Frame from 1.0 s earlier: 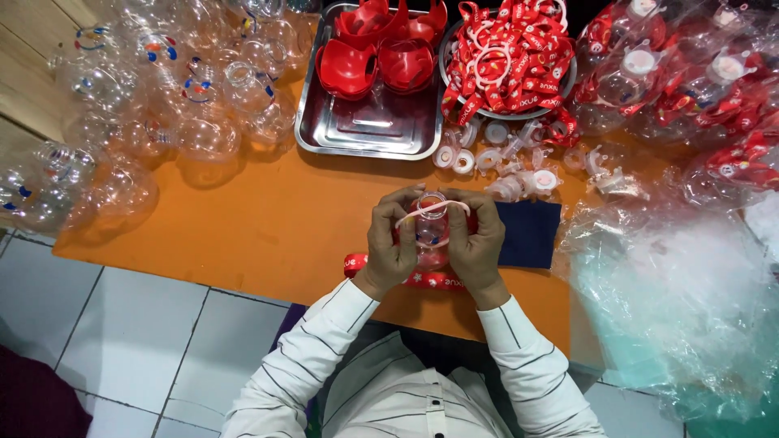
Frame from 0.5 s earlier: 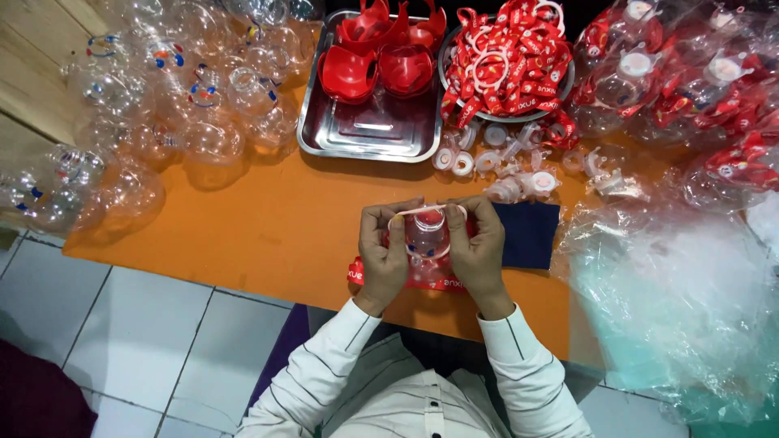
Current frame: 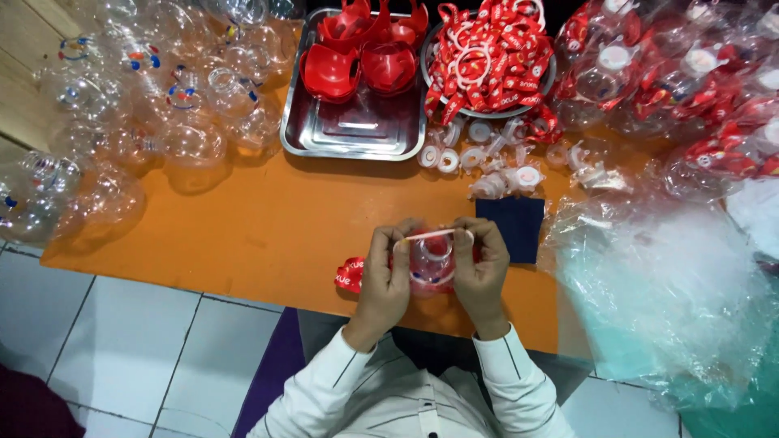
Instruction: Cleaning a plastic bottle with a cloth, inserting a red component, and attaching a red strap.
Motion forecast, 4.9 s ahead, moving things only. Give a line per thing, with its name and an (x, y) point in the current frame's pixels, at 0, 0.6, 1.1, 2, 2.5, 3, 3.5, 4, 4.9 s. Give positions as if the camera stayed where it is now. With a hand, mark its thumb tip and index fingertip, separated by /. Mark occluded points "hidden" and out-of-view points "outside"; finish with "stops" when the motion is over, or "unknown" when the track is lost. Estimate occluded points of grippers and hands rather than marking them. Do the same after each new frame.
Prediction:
clear plastic bottle with red base: (431, 258) (429, 264) (425, 266) (421, 227) (409, 211) (414, 207) (422, 215) (428, 216) (426, 210)
red printed strap with pink ring: (414, 282) (351, 270) (346, 272) (417, 274) (417, 268) (420, 254) (409, 261) (403, 258) (403, 254)
left hand: (406, 242)/(410, 245) (394, 242)/(400, 245) (394, 237)/(393, 237) (391, 213)/(395, 190) (427, 240)/(390, 174) (438, 237)/(402, 186) (419, 237)/(396, 205) (399, 219)/(399, 222) (387, 220)/(387, 202)
right hand: (461, 228)/(459, 245) (456, 232)/(460, 259) (466, 246)/(467, 260) (451, 200)/(453, 221) (436, 206)/(434, 200) (463, 182)/(471, 207) (404, 239)/(421, 180) (414, 239)/(423, 181) (437, 230)/(448, 165)

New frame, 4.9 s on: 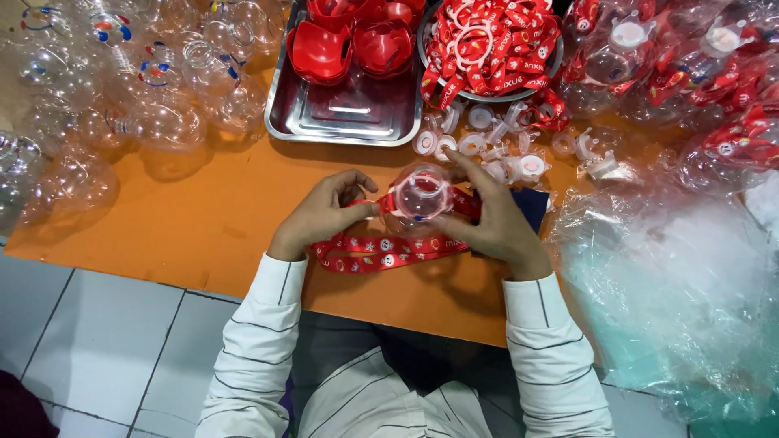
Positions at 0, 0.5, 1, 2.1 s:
clear plastic bottle with red base: (419, 202) (416, 196) (405, 188) (405, 180)
red printed strap with pink ring: (393, 252) (396, 250) (390, 252) (405, 241)
left hand: (376, 214)/(376, 194) (422, 231)/(414, 169) (418, 237)/(402, 161) (412, 223)/(395, 153)
right hand: (431, 225)/(444, 153) (449, 178)/(456, 200) (412, 239)/(431, 166) (464, 173)/(470, 186)

